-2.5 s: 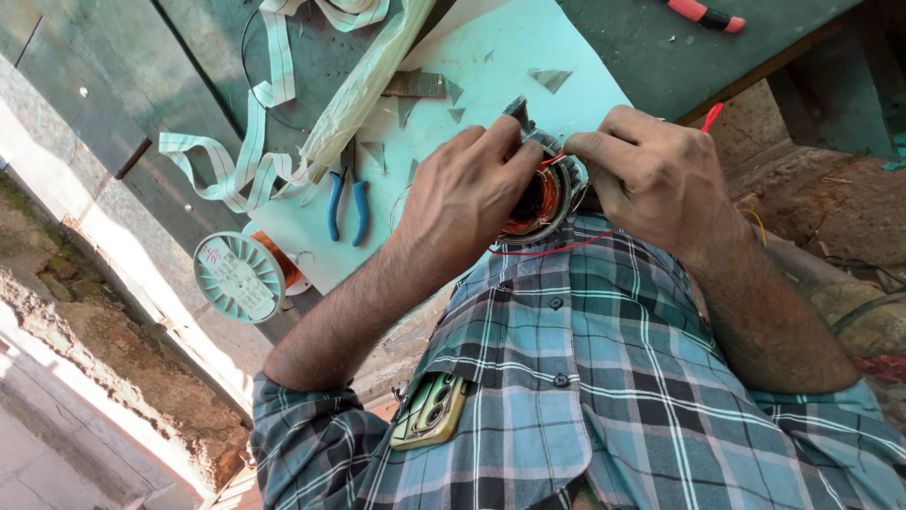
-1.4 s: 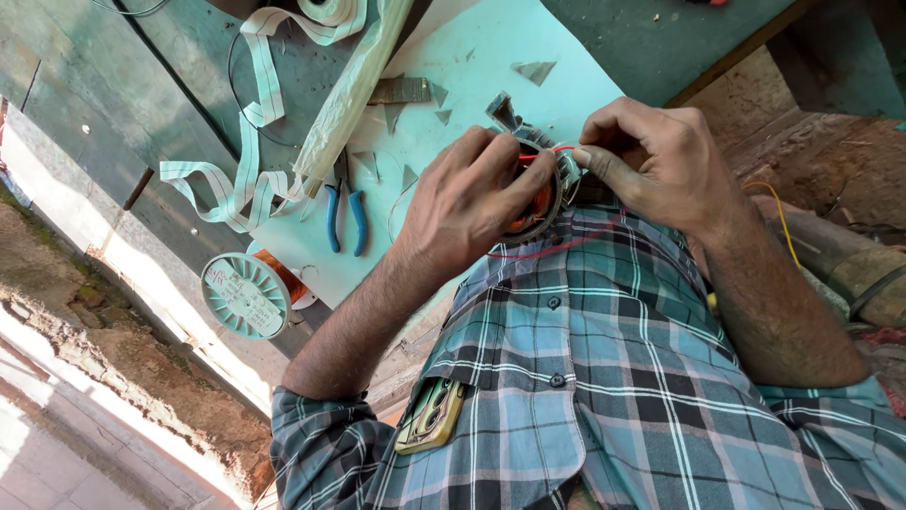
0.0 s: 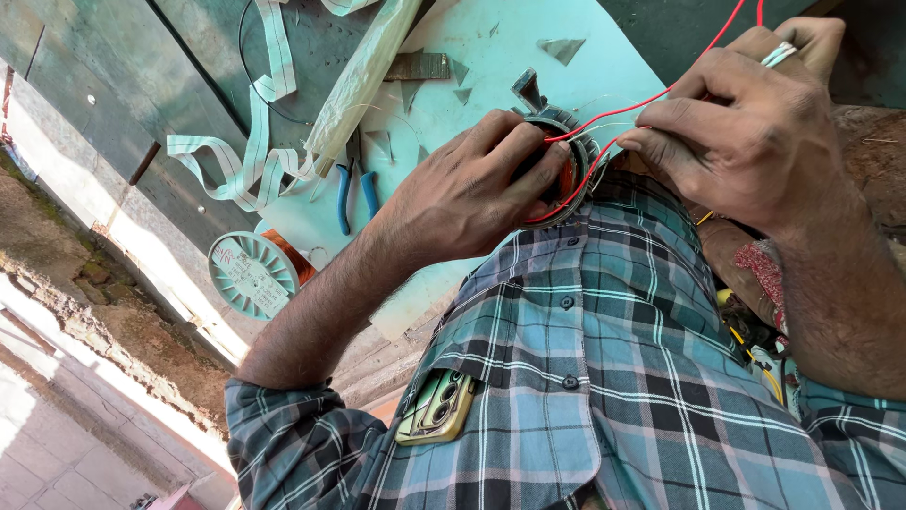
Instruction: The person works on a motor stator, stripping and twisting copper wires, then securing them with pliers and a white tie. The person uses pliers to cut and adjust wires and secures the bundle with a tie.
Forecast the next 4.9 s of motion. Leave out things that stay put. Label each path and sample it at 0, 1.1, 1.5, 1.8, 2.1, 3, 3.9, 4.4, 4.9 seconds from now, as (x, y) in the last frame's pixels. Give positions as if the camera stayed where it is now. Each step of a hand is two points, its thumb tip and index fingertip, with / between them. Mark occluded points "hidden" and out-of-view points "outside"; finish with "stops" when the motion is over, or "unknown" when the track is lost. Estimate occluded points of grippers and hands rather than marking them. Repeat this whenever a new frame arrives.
motor stator with copper windings: (545, 167) (552, 167) (552, 166) (553, 167) (551, 167) (548, 177) (550, 181) (564, 192) (564, 192)
red lead wire: (630, 109) (587, 124) (577, 138) (575, 138) (572, 139) (601, 113) (666, 73) (727, 86) (808, 71)
left hand: (544, 201)/(564, 148) (542, 230)/(566, 138) (542, 229)/(566, 147) (545, 230)/(566, 145) (542, 231)/(562, 144) (545, 199)/(542, 170) (546, 203)/(546, 158) (710, 156)/(722, 64) (776, 94)/(774, 80)
right hand: (631, 150)/(650, 126) (583, 131)/(590, 108) (596, 136)/(587, 126) (604, 129)/(586, 124) (600, 128)/(579, 125) (652, 92)/(641, 77) (805, 2)/(788, 8) (783, 69)/(765, 52) (814, 1)/outside

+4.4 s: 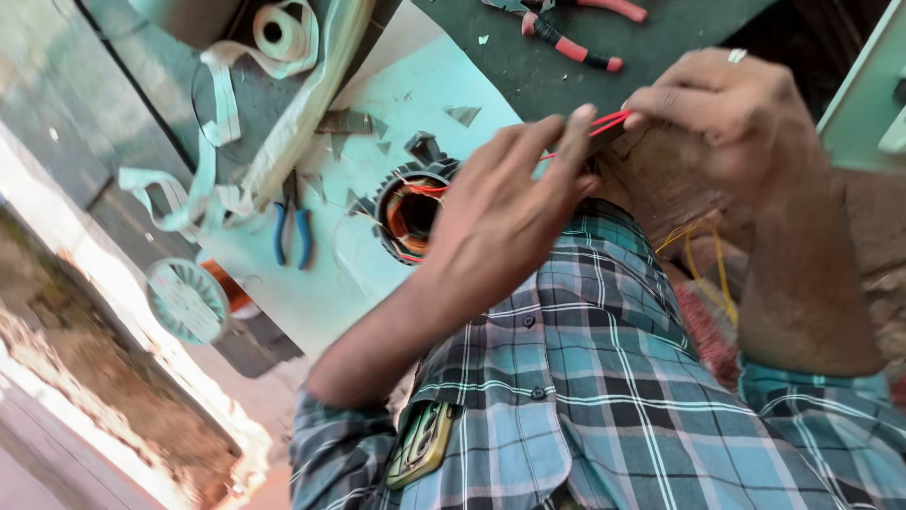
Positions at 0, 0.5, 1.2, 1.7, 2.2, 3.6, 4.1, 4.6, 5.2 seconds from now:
red lead wire: (606, 122) (637, 114) (608, 101) (617, 109) (606, 125) (610, 95) (620, 112) (638, 112) (630, 107)
red and black handled pliers: (559, 21) (559, 21) (734, 61) (706, 136) (701, 155) (699, 118) (688, 127) (707, 117) (705, 117)
left hand: (590, 185)/(583, 109) (639, 130)/(636, 119) (608, 134)/(592, 113) (605, 145)/(592, 118) (606, 150)/(598, 117) (597, 141)/(600, 117) (599, 144)/(604, 117) (596, 149)/(599, 123) (591, 144)/(590, 119)
right hand: (649, 107)/(630, 95) (668, 50)/(658, 9) (751, 116)/(703, 89) (720, 186)/(669, 153) (738, 200)/(672, 183) (709, 162)/(688, 102) (722, 188)/(673, 130) (709, 174)/(671, 131) (688, 179)/(658, 119)

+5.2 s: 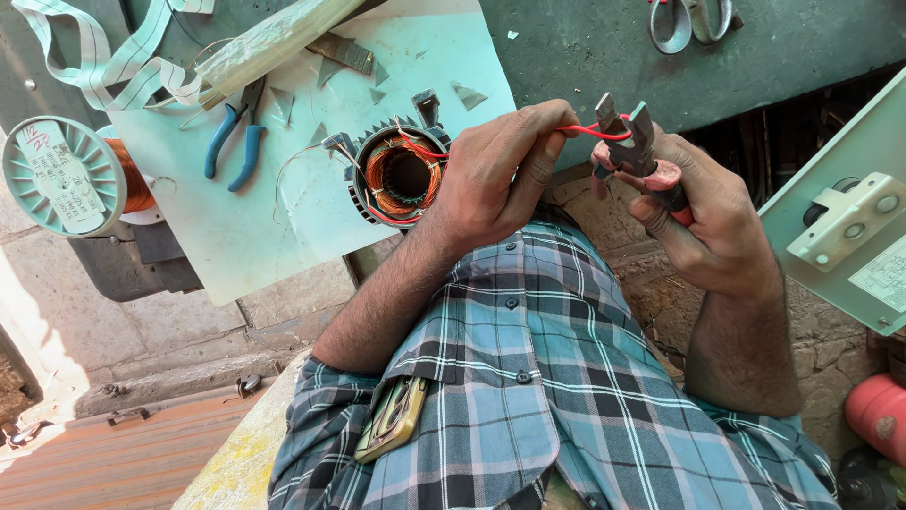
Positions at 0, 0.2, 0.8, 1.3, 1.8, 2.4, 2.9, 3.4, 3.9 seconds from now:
motor stator with copper windings: (401, 173) (401, 173) (401, 173) (401, 173) (401, 173) (401, 173) (407, 154) (331, 146) (331, 146)
red lead wire: (583, 132) (581, 132) (603, 145) (604, 141) (271, 238) stops
red and black handled pliers: (637, 166) (640, 166) (632, 183) (663, 189) (752, 48) (578, 27) stops
white cloth tape strip: (130, 57) (130, 57) (130, 57) (130, 57) (130, 57) (130, 57) (130, 57) (130, 57) (50, 111)
left hand: (560, 139)/(571, 114) (558, 140)/(568, 116) (557, 152)/(582, 127) (562, 153)/(576, 126) (412, 159)/(385, 104) (375, 264)/(332, 215) (374, 204)/(341, 127) (150, 105)/(114, 68) (169, 123)/(160, 105)
right hand: (624, 205)/(619, 143) (629, 203)/(620, 159) (643, 228)/(608, 192) (642, 170)/(656, 145) (696, 96)/(718, 64) (505, 115)/(500, 69) (499, 167)/(503, 123) (480, 184)/(478, 160) (471, 186)/(472, 168)

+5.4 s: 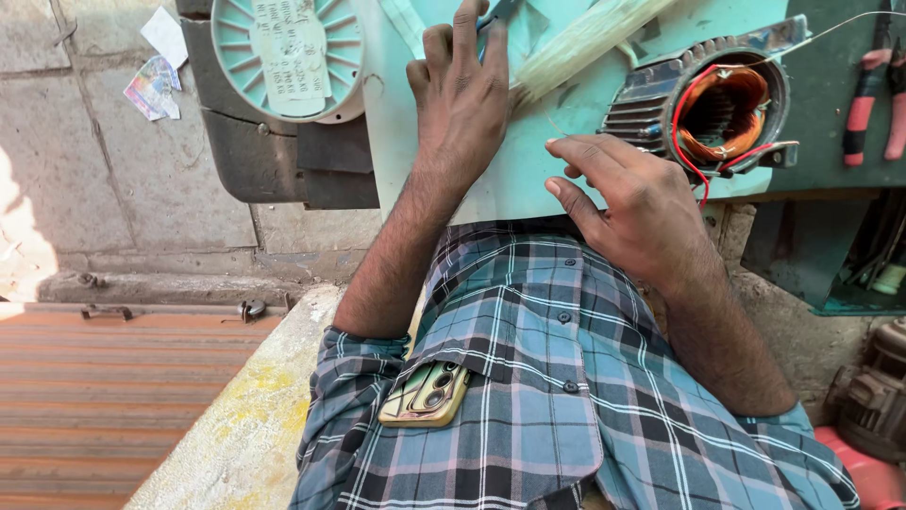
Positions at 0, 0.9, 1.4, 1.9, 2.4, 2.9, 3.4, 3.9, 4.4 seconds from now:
plastic-wrapped bundle of insulation sleeves: (587, 42) (752, 102) (748, 101) (755, 92) (744, 98) (733, 99) (702, 103) (709, 85) (679, 75)
white cloth tape strip: (405, 23) (466, 106) outside (395, 25) stops
left hand: (491, 89)/(493, 50) (686, 119)/(702, 87) (537, 52)/(509, 47) (632, 154)/(668, 81) (661, 179)/(686, 142) (651, 174)/(681, 158) (631, 159)/(659, 141) (596, 139)/(604, 126) (479, 114)/(485, 81)
right hand: (549, 187)/(551, 147) (786, 126)/(856, 104) (780, 130)/(850, 111) (773, 130)/(844, 114) (748, 147)/(807, 137) (733, 150)/(793, 137) (707, 159)/(748, 141) (703, 177)/(728, 153) (886, 190)/outside

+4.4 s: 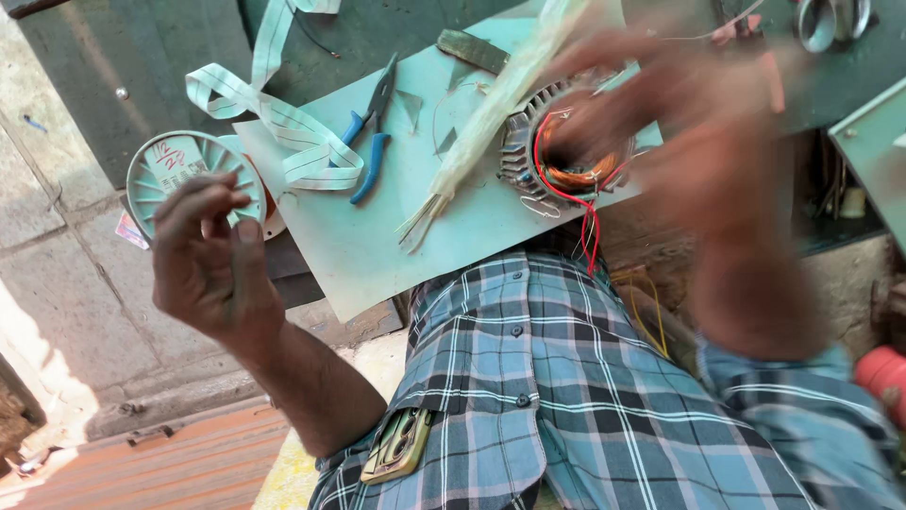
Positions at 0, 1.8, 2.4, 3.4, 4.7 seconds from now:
red lead wire: (590, 229) (590, 229) (590, 229) (497, 241) (396, 244)
left hand: (246, 212)/(221, 193) outside (445, 328)/(440, 300) (588, 332)/(578, 319) (478, 299)/(467, 289)
right hand: (555, 172)/(560, 89) (734, 171)/(724, 121) (725, 410)/(702, 383) (678, 349)/(658, 275) (498, 290)/(505, 266)

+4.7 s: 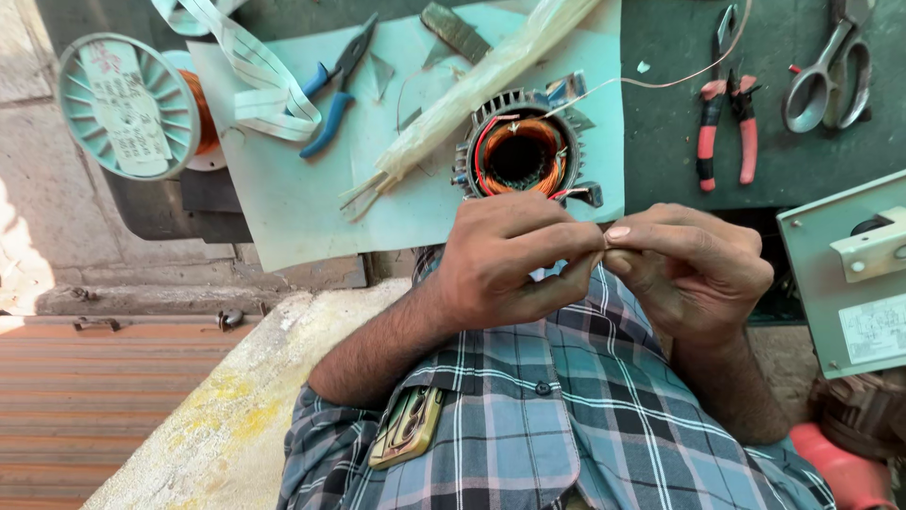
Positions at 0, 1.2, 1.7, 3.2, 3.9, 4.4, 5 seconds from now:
motor stator with copper windings: (520, 153) (524, 141) (525, 141) (540, 134) stops
red lead wire: (488, 184) (534, 183) (543, 185) hidden hidden hidden hidden
red and black handled pliers: (726, 96) (726, 96) (726, 96) (697, 192) (681, 224) (682, 227) (687, 228)
thin white sleeve tie: hidden (666, 211) (701, 250) (605, 236) (594, 245) stops
left hand: (591, 257)/(596, 241) (566, 202)/(571, 187) (639, 262)/(644, 159) (576, 207)/(588, 184) (578, 213)/(591, 191) stops
right hand: (609, 253)/(623, 229) (606, 202)/(631, 179) (677, 282)/(631, 228) (695, 200)/(686, 145) (691, 257)/(682, 218) (706, 259)/(682, 196) (699, 261)/(686, 199)

